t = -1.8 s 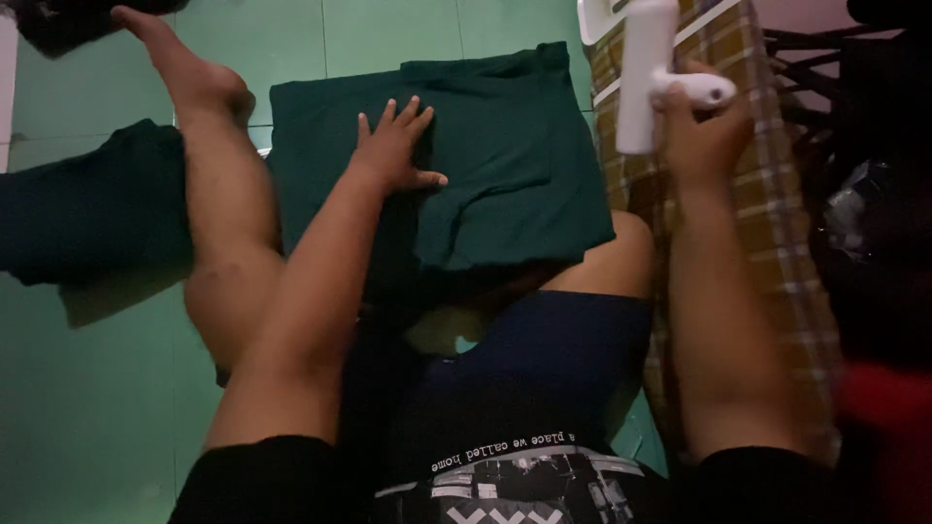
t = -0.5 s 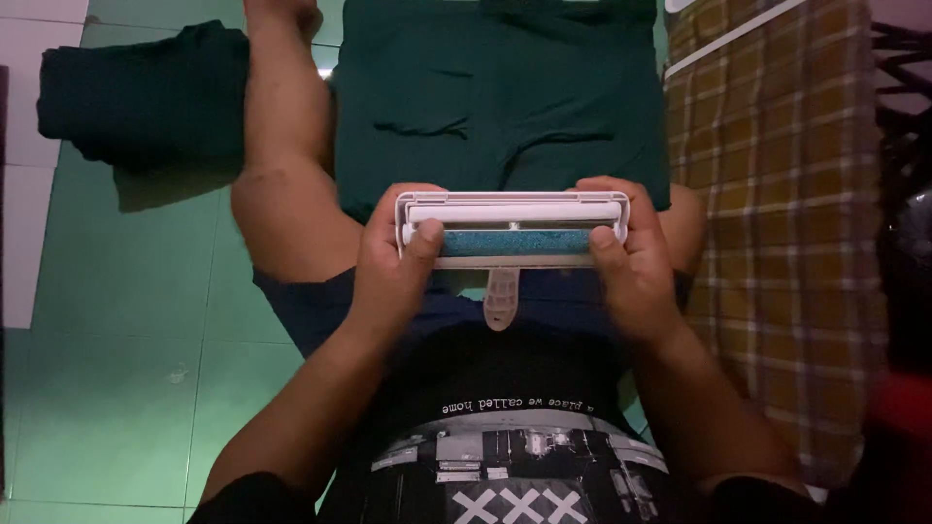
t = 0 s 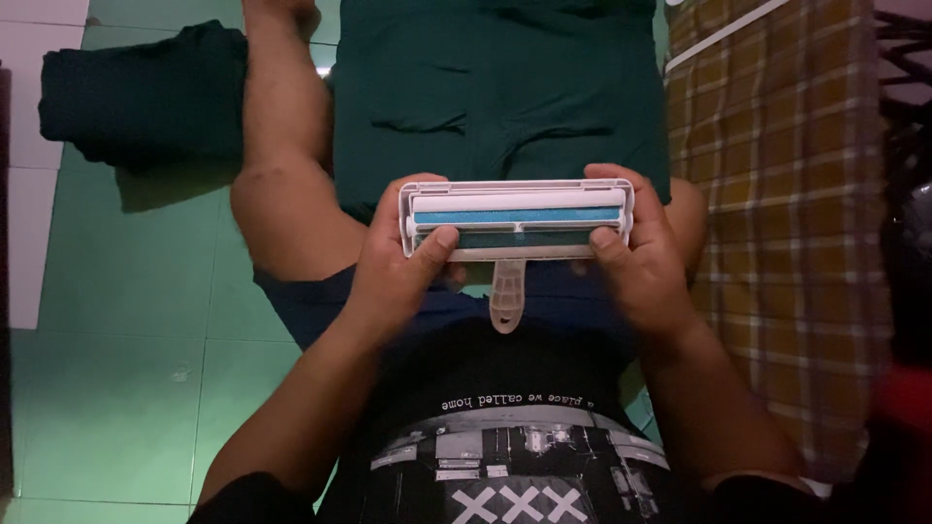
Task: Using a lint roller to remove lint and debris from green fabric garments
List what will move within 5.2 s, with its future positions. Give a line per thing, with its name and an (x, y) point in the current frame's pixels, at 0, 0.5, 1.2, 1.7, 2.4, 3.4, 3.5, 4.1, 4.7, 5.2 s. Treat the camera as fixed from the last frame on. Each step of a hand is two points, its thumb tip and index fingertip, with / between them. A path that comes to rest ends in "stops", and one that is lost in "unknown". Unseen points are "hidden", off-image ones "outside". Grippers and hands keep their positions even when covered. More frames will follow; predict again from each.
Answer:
white lint roller: (515, 229) (515, 229) (518, 222) (518, 224) (521, 225) (523, 226) (523, 223) (521, 220) (527, 220) (535, 211)
left hand: (453, 229)/(441, 184) (460, 228)/(446, 193) (461, 216)/(453, 191) (464, 218)/(452, 192) (463, 219)/(452, 188) (463, 212)/(455, 186) (465, 217)/(452, 180) (423, 196)/(450, 187) (421, 197)/(459, 176) (453, 216)/(462, 173)
right hand: (597, 232)/(591, 179) (586, 219)/(577, 186) (596, 208)/(585, 181) (593, 210)/(583, 182) (596, 206)/(584, 181) (613, 196)/(579, 181) (610, 203)/(584, 174) (602, 191)/(579, 178) (614, 191)/(590, 176) (615, 193)/(610, 158)

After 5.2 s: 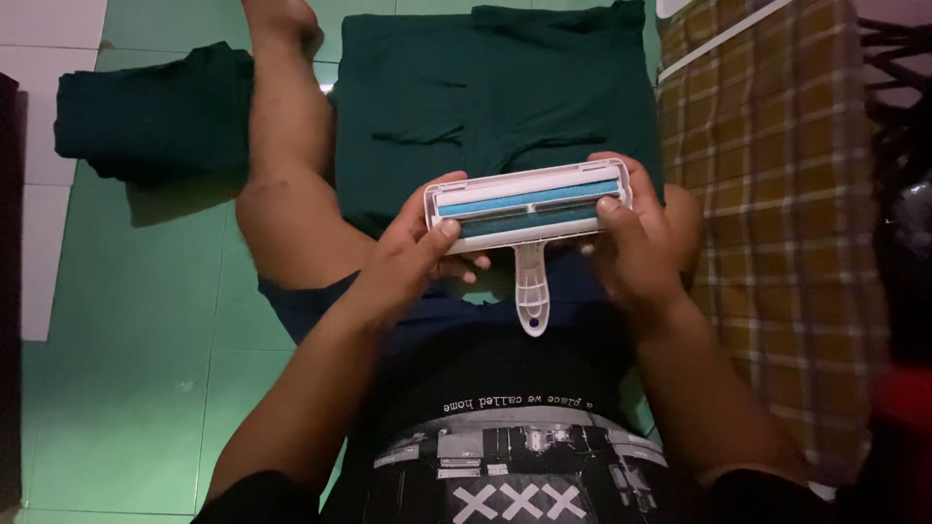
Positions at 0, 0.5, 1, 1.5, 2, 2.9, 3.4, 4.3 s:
white lint roller: (529, 214) (534, 214) (537, 203) (536, 216) (528, 210) (520, 224) (516, 207) (524, 73)
left hand: (448, 220)/(458, 180) (453, 230)/(467, 182) (458, 242)/(462, 173) (433, 204)/(471, 184) (457, 235)/(457, 177) (419, 195)/(462, 195) (454, 217)/(451, 185) (471, 112)/(472, 71)
right hand: (604, 195)/(600, 161) (616, 192)/(606, 157) (616, 194)/(615, 135) (630, 177)/(614, 163) (611, 189)/(608, 146) (607, 183)/(586, 175) (598, 186)/(584, 162) (577, 44)/(559, 59)

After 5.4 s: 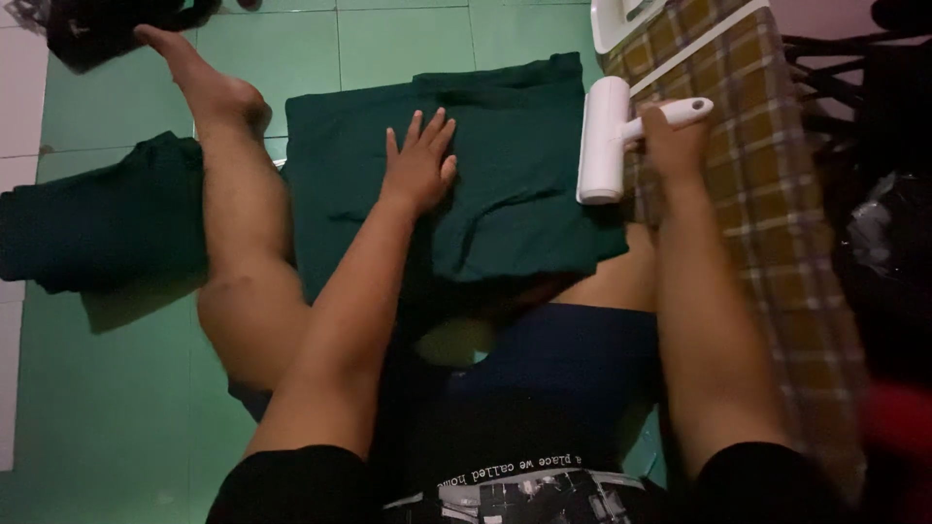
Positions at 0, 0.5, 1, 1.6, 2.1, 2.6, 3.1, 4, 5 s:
white lint roller: (613, 137) (507, 135) (356, 154) (389, 149) (397, 139) (320, 150) (380, 147) (375, 142) (399, 119)
left hand: (455, 159)/(453, 127) (433, 227)/(427, 190) (385, 180)/(405, 167) (353, 138)/(348, 139) (314, 100)/(328, 100) (207, 109)/(247, 119) (248, 114)/(300, 119) (251, 113)/(311, 119) (286, 81)/(336, 86)
right hand: (643, 109)/(648, 114) (536, 126)/(535, 115) (429, 244)/(423, 200) (466, 163)/(470, 140) (469, 165)/(475, 139) stops

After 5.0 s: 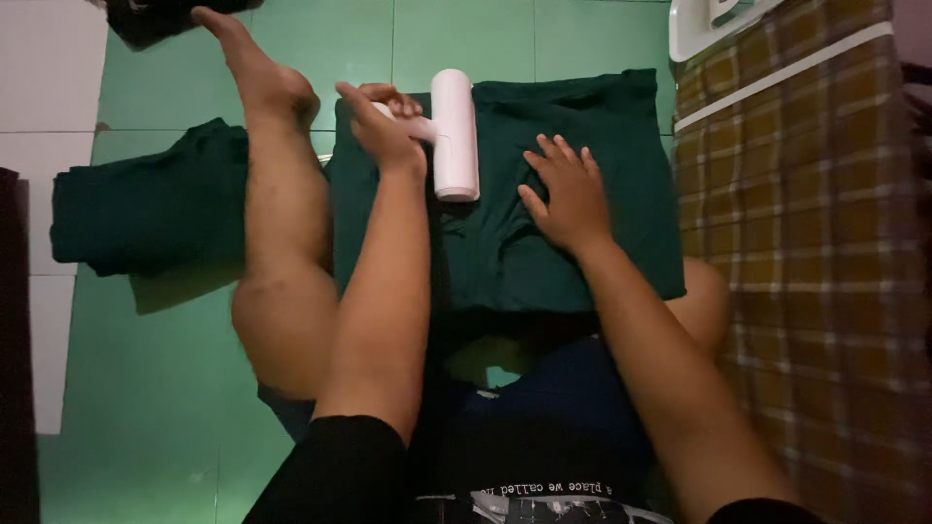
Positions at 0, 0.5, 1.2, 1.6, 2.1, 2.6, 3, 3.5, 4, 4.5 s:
white lint roller: (447, 134) (327, 144) (384, 175) (349, 175) (351, 172) (347, 168) (347, 170) (395, 178) (406, 176) (406, 176)
left hand: (333, 89)/(384, 95) (194, 110)/(251, 114) (269, 132)/(319, 135) (227, 155)/(272, 154) (227, 141)/(271, 150) (226, 137)/(271, 141) (226, 140)/(268, 144) (301, 144)/(297, 149) (220, 135)/(212, 119) (232, 179)/(236, 170)
right hand: (521, 187)/(525, 152) (520, 188)/(525, 155) (521, 187)/(526, 157) (517, 152)/(519, 133) (479, 95)/(475, 83) (478, 86)/(477, 83) (482, 83)/(478, 81) (478, 81)/(479, 80) (483, 82)/(483, 82) (482, 89)/(482, 89)

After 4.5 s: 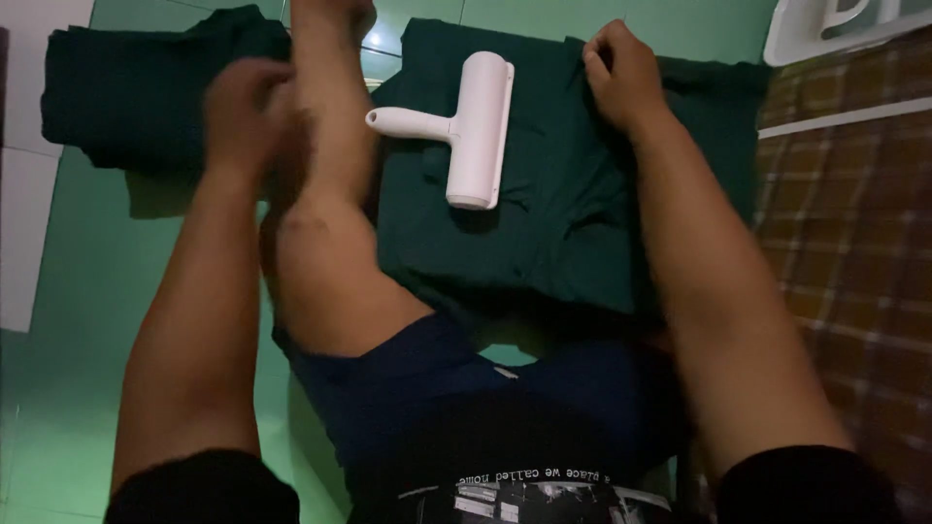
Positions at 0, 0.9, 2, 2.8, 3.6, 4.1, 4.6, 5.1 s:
black-handled scissors: (377, 82) hidden (324, 31) (556, 180) (525, 80) (557, 68) (575, 68) hidden
left hand: (282, 94)/(287, 83) (364, 93)/(361, 97) outside (541, 209)/(532, 196) (511, 103)/(496, 85) (515, 76)/(529, 53) (532, 62)/(538, 89) (543, 59)/(549, 76)

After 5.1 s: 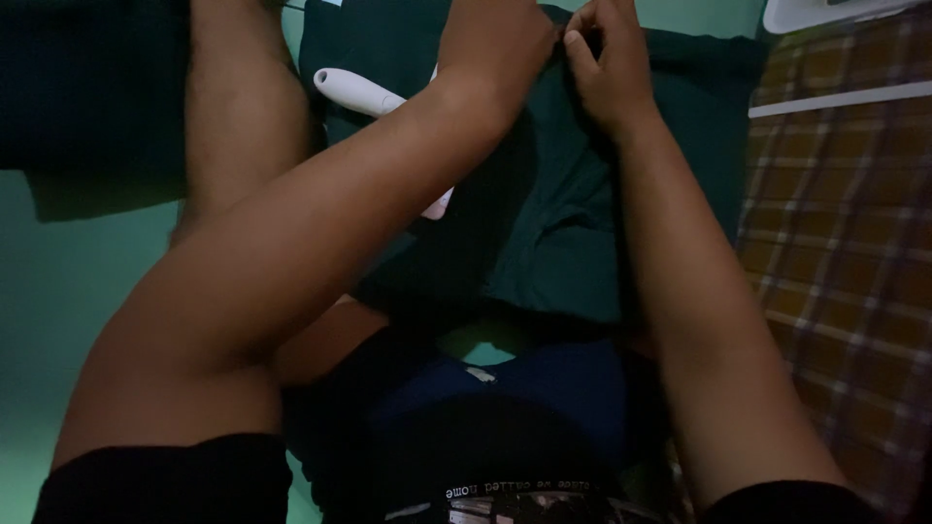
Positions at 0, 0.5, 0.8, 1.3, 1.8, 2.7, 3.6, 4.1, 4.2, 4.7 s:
black-handled scissors: hidden hidden hidden hidden (226, 23) (234, 33) (183, 20) (74, 18) (64, 28) (97, 57)
left hand: (508, 33)/(516, 54) (490, 35)/(492, 43) (477, 31)/(472, 32) (420, 6)/(398, 6) (229, 35)/(227, 37) (251, 47)/(247, 56) (184, 46)/(189, 56) (93, 46)/(90, 54) (87, 56)/(85, 65) (103, 81)/(68, 77)
right hand: (571, 32)/(573, 32) (571, 34)/(570, 30) (570, 34)/(570, 29) (577, 30)/(574, 20) (572, 49)/(560, 33) (561, 35)/outside (610, 114)/(623, 76) stops

